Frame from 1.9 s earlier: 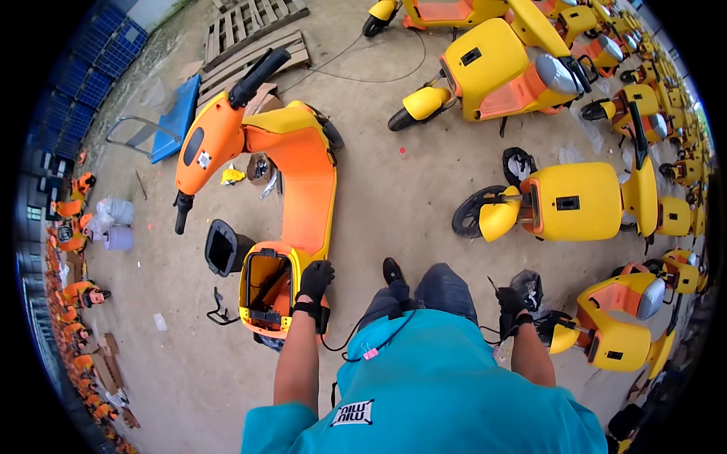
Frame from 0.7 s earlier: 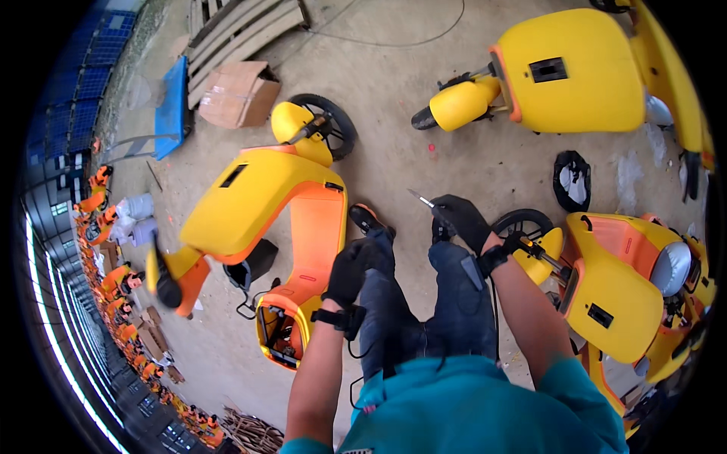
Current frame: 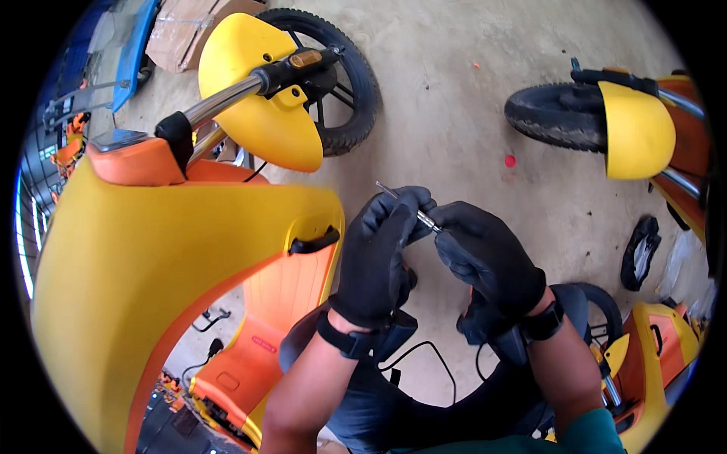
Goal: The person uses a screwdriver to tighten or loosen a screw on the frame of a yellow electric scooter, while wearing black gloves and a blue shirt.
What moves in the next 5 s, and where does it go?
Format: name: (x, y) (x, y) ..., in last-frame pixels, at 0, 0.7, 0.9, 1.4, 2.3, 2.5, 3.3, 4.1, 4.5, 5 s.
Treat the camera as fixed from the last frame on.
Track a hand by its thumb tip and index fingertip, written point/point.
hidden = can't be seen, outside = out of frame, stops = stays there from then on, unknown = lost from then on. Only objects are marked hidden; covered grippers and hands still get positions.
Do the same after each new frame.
metal-shaft screwdriver: (428, 221) (357, 235) (373, 243) (351, 236) (341, 236) (339, 237) (357, 229) (352, 235) (371, 241) (373, 238)
left hand: (407, 202)/(424, 199) (381, 244)/(380, 221) (391, 259)/(378, 227) (393, 272)/(367, 229) (349, 262)/(348, 237) (355, 266)/(348, 238) (383, 256)/(374, 224) (360, 249)/(354, 228) (342, 234)/(354, 227) (342, 233)/(351, 223)
right hand: (447, 236)/(433, 225) (386, 238)/(370, 240) (390, 250)/(376, 250) (371, 242)/(357, 238) (361, 257)/(354, 255) (362, 257)/(358, 259) (376, 240)/(379, 236) (376, 244)/(376, 233) (384, 207)/(388, 248) (402, 220)/(408, 267)

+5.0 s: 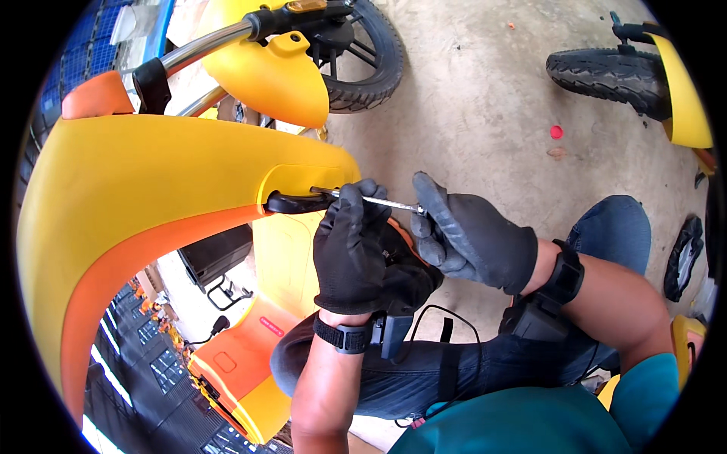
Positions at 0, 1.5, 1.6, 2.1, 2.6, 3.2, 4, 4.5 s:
metal-shaft screwdriver: (384, 202) (369, 203) (370, 202) (373, 201) (334, 196) (380, 201) (349, 192) (355, 196)
left hand: (346, 196)/(360, 185) (327, 199)/(354, 186) (328, 198)/(355, 186) (335, 189)/(369, 196) (356, 213)/(354, 188) (357, 194)/(391, 196) (397, 240)/(371, 188) (387, 224)/(377, 196)
right hand: (421, 177)/(428, 242) (398, 218)/(402, 211) (396, 219)/(407, 209) (379, 183)/(388, 229) (355, 205)/(363, 199) (362, 182)/(372, 220) (370, 204)/(370, 189) (357, 190)/(366, 220)

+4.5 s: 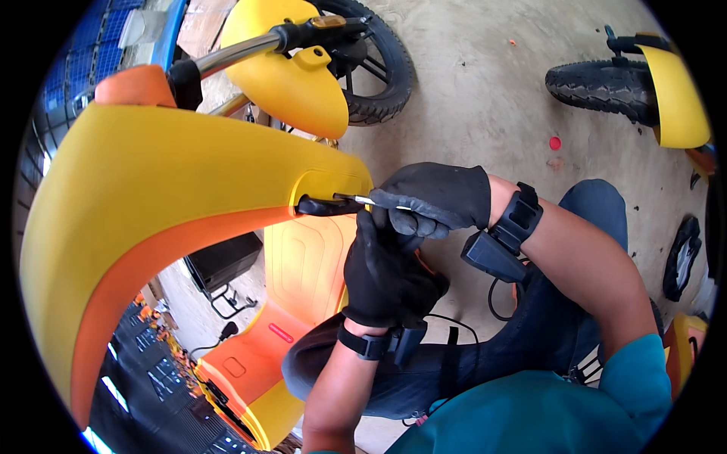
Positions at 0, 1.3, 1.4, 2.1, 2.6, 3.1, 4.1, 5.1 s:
metal-shaft screwdriver: (375, 202) (403, 208) (405, 206) (401, 208) (394, 206) (406, 206) (391, 188) (382, 174)
left hand: (406, 228)/(395, 203) (352, 191)/(374, 182) (354, 192)/(379, 180) (353, 196)/(377, 182) (349, 193)/(381, 176) (351, 195)/(382, 183) (361, 192)/(383, 174) (379, 182)/(392, 164)
right hand: (377, 196)/(385, 225) (419, 186)/(423, 235) (430, 180)/(434, 235) (423, 216)/(421, 230) (419, 216)/(431, 214) (420, 162)/(412, 209) (416, 201)/(407, 188) (411, 192)/(404, 172)

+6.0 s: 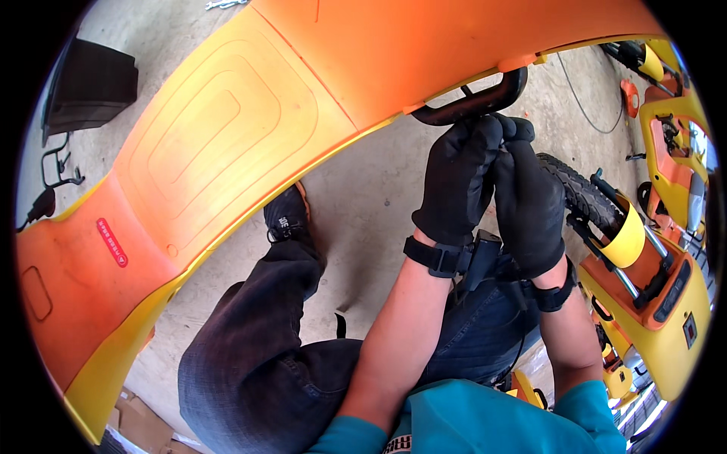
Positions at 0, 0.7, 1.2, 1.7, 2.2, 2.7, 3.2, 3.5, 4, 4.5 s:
left hand: (487, 123)/(508, 124) (493, 123)/(505, 124) (485, 125)/(503, 125) (503, 123)/(514, 131) (492, 124)/(504, 130) (488, 125)/(508, 132) (487, 127)/(494, 125) (496, 127)/(503, 128) stops
right hand: (496, 163)/(500, 134) (505, 157)/(501, 140) (528, 149)/(503, 179) (505, 165)/(501, 152) (517, 153)/(498, 180) (508, 165)/(500, 159) (508, 169)/(497, 191) (504, 171)/(503, 171) (516, 157)/(496, 179) (508, 167)/(502, 164)

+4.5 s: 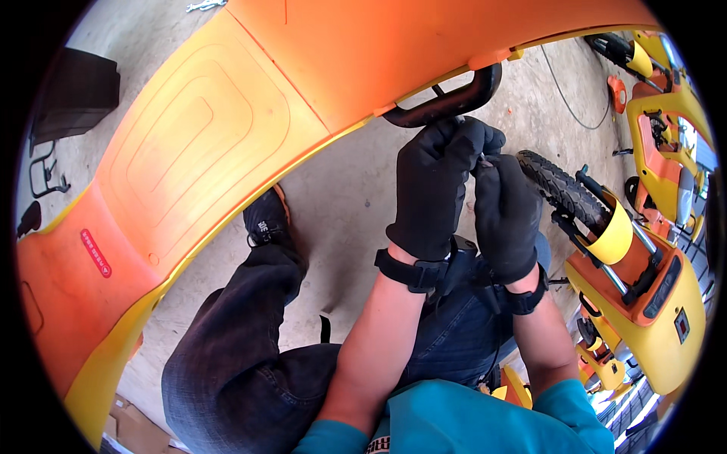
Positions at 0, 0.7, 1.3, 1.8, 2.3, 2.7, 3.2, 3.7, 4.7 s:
metal-shaft screwdriver: (483, 158) (485, 160) (486, 162) (488, 155) (482, 156) (484, 156) (461, 132) (477, 155) (483, 157)
left hand: (477, 128)/(486, 135) (476, 133)/(478, 130) (477, 129)/(483, 131) (469, 126)/(491, 133) (472, 127)/(477, 127) (472, 127)/(485, 129) (479, 134)/(474, 145) (469, 130)/(482, 130) (468, 129)/(487, 136)
right hand: (488, 169)/(482, 165) (492, 173)/(480, 179) (508, 159)/(481, 185) (491, 171)/(492, 163) (503, 155)/(476, 177) (487, 169)/(485, 164) (472, 201)/(464, 182) (483, 167)/(477, 159) (490, 167)/(476, 179)

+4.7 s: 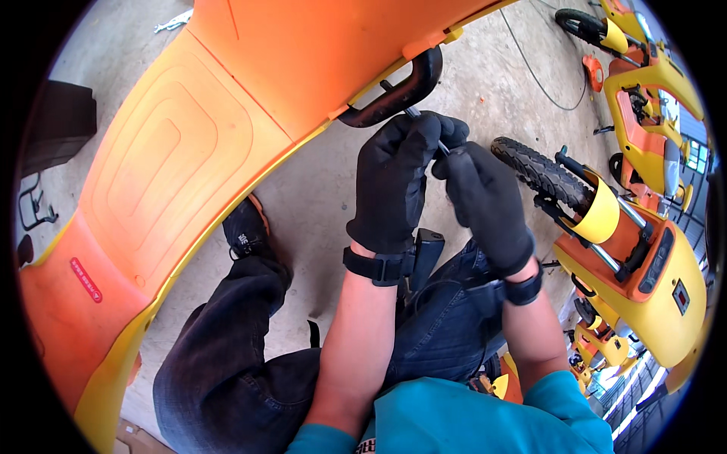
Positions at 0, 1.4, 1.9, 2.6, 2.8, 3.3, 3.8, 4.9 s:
metal-shaft screwdriver: (443, 148) (441, 143) (445, 158) (440, 146) (443, 151) (414, 123) (444, 156) (440, 150)
left hand: (422, 121)/(445, 125) (433, 120)/(435, 131) (421, 114)/(437, 124) (420, 118)/(440, 126) (417, 117)/(438, 123) (435, 121)/(436, 139) (427, 124)/(443, 124) (426, 120)/(435, 125)
right hand: (453, 157)/(441, 171) (459, 154)/(439, 159) (481, 151)/(442, 143) (450, 160)/(448, 156) (465, 150)/(437, 168) (436, 168)/(432, 165) (461, 155)/(442, 177) (438, 164)/(435, 157)

